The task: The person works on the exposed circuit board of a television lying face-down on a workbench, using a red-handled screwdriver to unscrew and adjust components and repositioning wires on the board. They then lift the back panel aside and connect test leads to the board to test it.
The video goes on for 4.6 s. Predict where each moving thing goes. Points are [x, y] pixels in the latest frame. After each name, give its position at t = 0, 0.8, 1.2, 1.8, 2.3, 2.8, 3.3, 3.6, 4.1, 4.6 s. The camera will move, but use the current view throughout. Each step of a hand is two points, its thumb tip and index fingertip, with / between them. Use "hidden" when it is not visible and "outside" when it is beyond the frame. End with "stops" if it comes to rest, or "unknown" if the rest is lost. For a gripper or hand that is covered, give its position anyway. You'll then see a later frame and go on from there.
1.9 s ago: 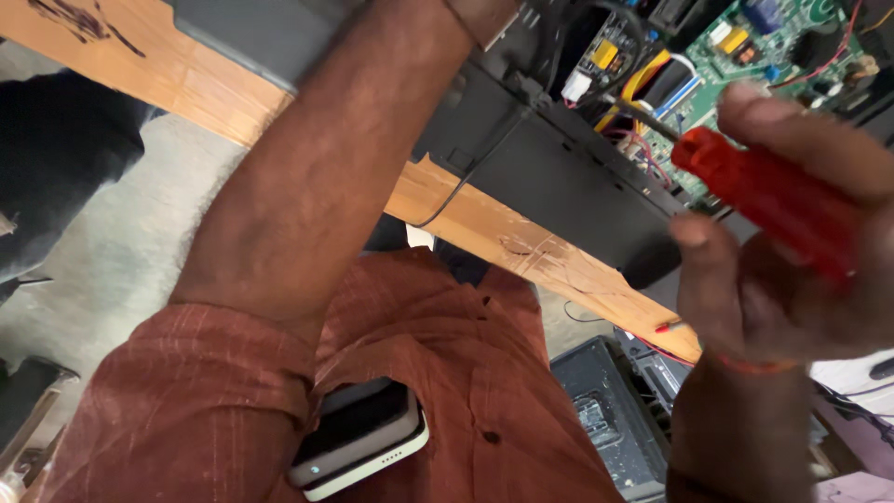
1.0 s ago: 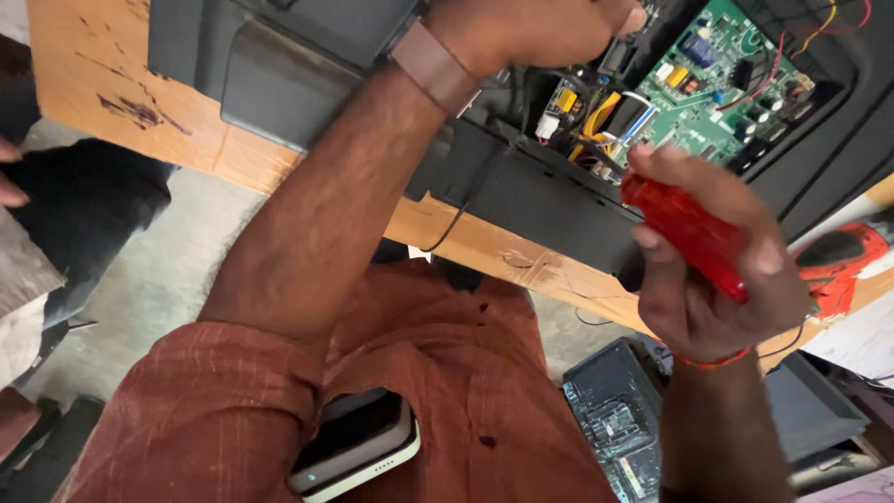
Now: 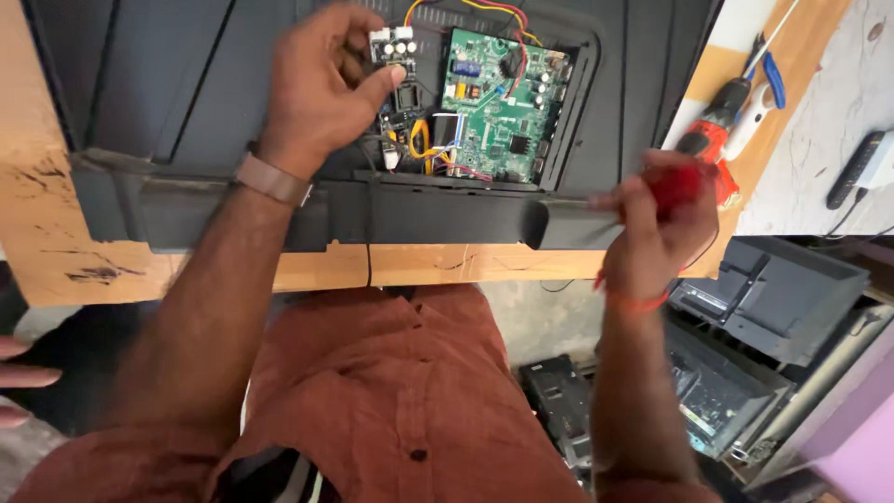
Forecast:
red-handled screwdriver: [657, 191] [596, 150] [598, 147] [594, 142] [607, 139] [606, 138] [614, 135] [659, 98] [502, 11] outside
small black circuit board: [401, 95] [398, 79] [400, 67] [398, 62] [398, 55] [398, 34] [397, 35] [396, 44] [388, 55] [382, 71]
left hand: [399, 74]/[384, 37] [396, 64]/[379, 11] [400, 54]/outside [397, 55]/[378, 0] [399, 46]/outside [403, 32]/outside [399, 29]/outside [399, 31]/outside [392, 39]/outside [392, 53]/outside
right hand: [615, 174]/[640, 156] [581, 147]/[596, 143] [582, 143]/[597, 143] [582, 139]/[591, 137] [592, 137]/[603, 142] [591, 128]/[599, 137] [599, 126]/[604, 135] [622, 101]/[630, 96] [459, 37]/[454, 29] [419, 6]/outside

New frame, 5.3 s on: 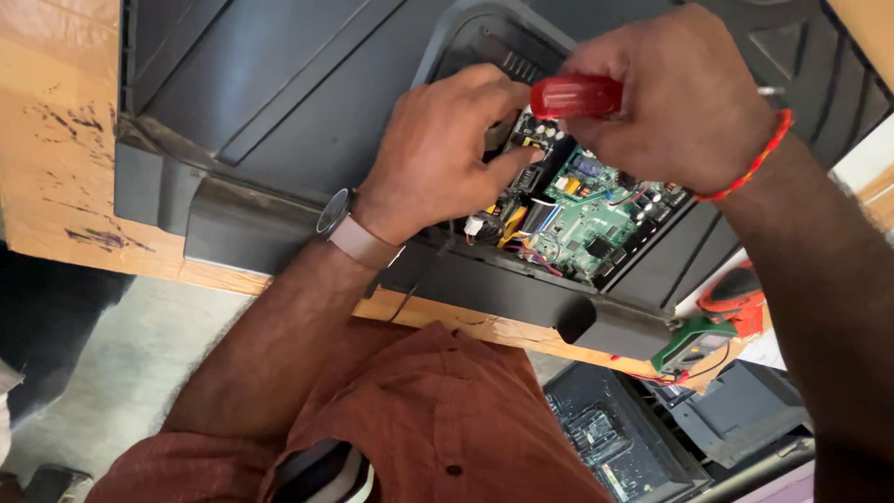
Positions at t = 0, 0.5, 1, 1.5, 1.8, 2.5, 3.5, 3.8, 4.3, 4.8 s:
red-handled screwdriver: [615, 95] [610, 94] [598, 106] [578, 119] [594, 112] [596, 106] [829, 226] [746, 228] [697, 200] [690, 201]
right hand: [584, 128]/[576, 94] [578, 128]/[564, 75] [581, 134]/[561, 85] [587, 137]/[566, 94] [602, 139]/[574, 102] [612, 133]/[581, 97] [825, 274]/[867, 247] [743, 256]/[821, 244] [692, 214]/[787, 208] [690, 211]/[781, 210]

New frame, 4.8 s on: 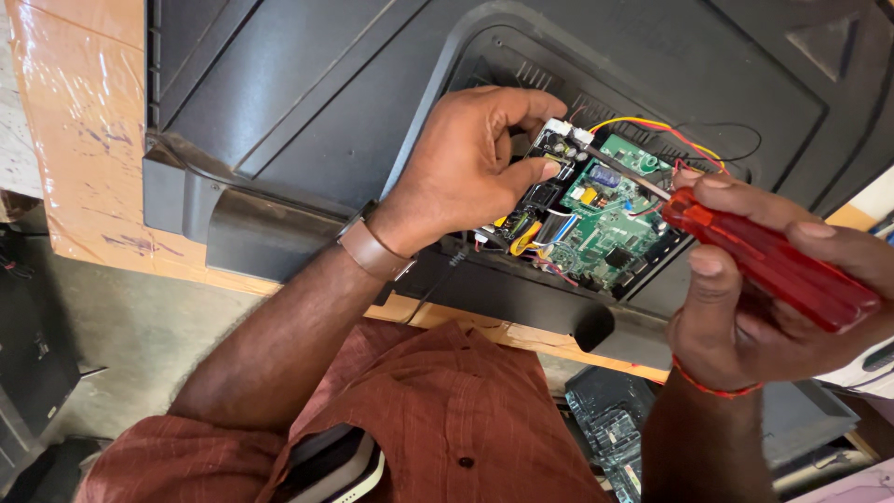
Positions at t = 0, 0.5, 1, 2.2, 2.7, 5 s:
red-handled screwdriver: [710, 228] [718, 238] [708, 234] [659, 228] [568, 292] [532, 312]
small black circuit board: [538, 186] [538, 186] [536, 187] [554, 161] [565, 138] [560, 122]
left hand: [554, 168]/[558, 111] [554, 172]/[560, 111] [553, 174]/[558, 115] [559, 154]/[563, 96] [558, 144]/[565, 92] [550, 150]/[514, 50]
right hand: [709, 238]/[810, 242] [722, 250]/[819, 250] [711, 252]/[806, 252] [650, 265]/[680, 219] [583, 318]/[568, 290] [530, 359]/[522, 333]

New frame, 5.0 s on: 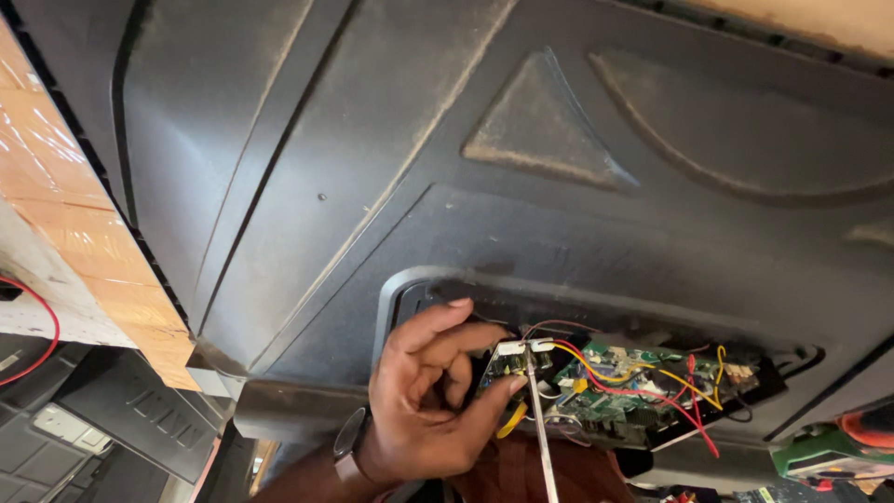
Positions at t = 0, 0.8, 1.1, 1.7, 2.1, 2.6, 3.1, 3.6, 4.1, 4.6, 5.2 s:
red-handled screwdriver: [546, 468] outside [584, 491] [623, 496] outside outside outside outside outside outside outside
long orange-red screwdriver: hidden hidden hidden hidden hidden outside outside outside outside [26, 502] outside
left hand: [512, 388]/[452, 303] [513, 398]/[450, 305] [511, 408]/[448, 316] [506, 419]/[440, 336] [497, 443]/[443, 393] [486, 472]/[478, 443] [486, 476]/[478, 446] [488, 475]/[475, 454] outside outside outside

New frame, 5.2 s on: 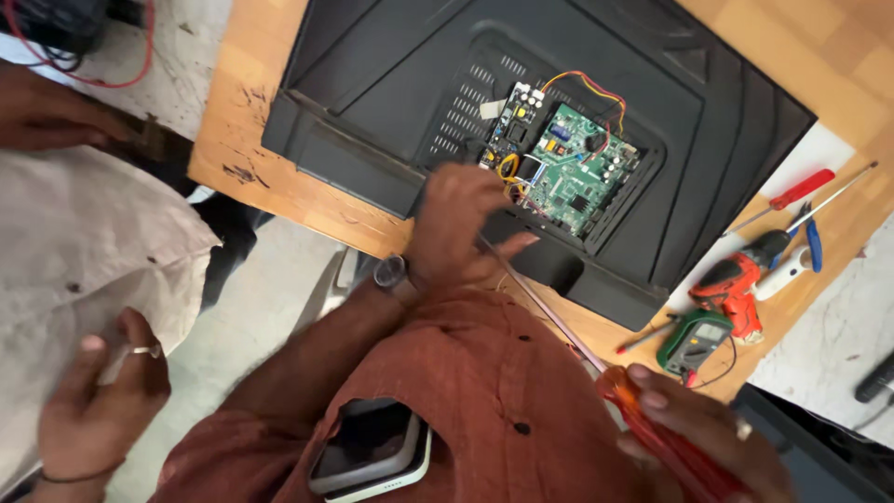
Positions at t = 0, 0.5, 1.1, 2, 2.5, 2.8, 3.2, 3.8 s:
long orange-red screwdriver: [609, 377] [585, 320] [585, 306] [565, 258] [554, 255] [564, 249] [571, 260] [573, 257]
left hand: [528, 245]/[507, 196] [502, 181]/[445, 94] [503, 181]/[447, 93] [497, 180]/[457, 99] [498, 178]/[472, 109] [499, 176]/[475, 117] stops
right hand: [731, 470]/[662, 402] [655, 397]/[629, 348] [654, 377]/[628, 331] [584, 316]/[606, 263] [578, 315]/[586, 258] [626, 319]/[604, 252] [651, 326]/[622, 272] [627, 316]/[595, 263]

